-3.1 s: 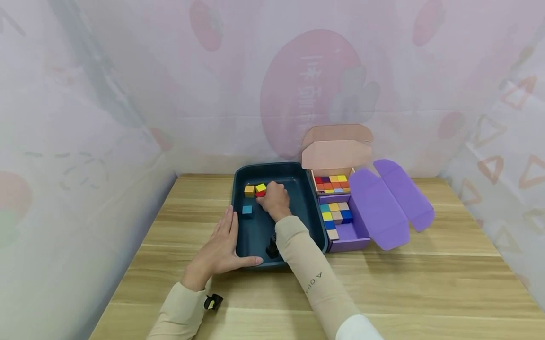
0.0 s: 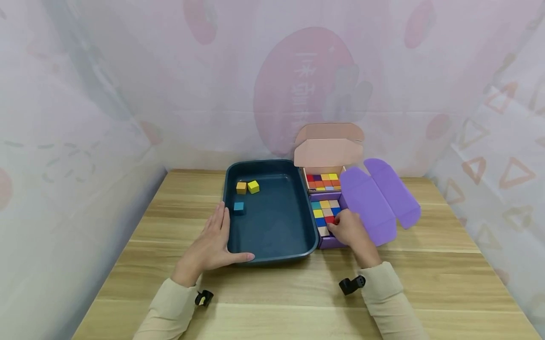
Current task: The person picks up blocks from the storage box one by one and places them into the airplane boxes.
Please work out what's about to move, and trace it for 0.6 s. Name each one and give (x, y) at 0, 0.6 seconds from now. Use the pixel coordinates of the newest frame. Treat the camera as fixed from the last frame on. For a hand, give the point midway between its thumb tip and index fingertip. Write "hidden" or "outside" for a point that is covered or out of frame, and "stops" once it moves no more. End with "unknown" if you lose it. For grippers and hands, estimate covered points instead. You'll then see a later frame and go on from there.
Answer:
right hand: (322, 226) (303, 201)

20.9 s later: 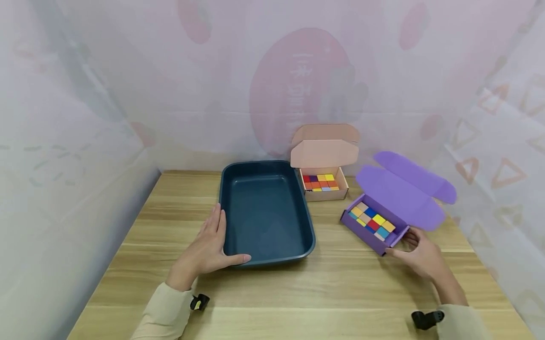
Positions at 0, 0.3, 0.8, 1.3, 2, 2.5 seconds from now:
red cube block: (373, 225) (377, 225) (377, 224) (383, 216) (389, 202) (388, 194)
teal cube block: (383, 232) (387, 232) (386, 231) (393, 222) (399, 204) (397, 195)
yellow cube block: (379, 219) (382, 219) (382, 218) (385, 210) (388, 194) (385, 188)
orange cube block: (388, 227) (392, 226) (392, 224) (395, 214) (397, 196) (394, 189)
purple cardboard box: (388, 212) (391, 210) (391, 209) (393, 201) (392, 187) (390, 180)
right hand: (386, 236) (385, 234) (377, 226) (385, 218) (395, 203) (392, 197)

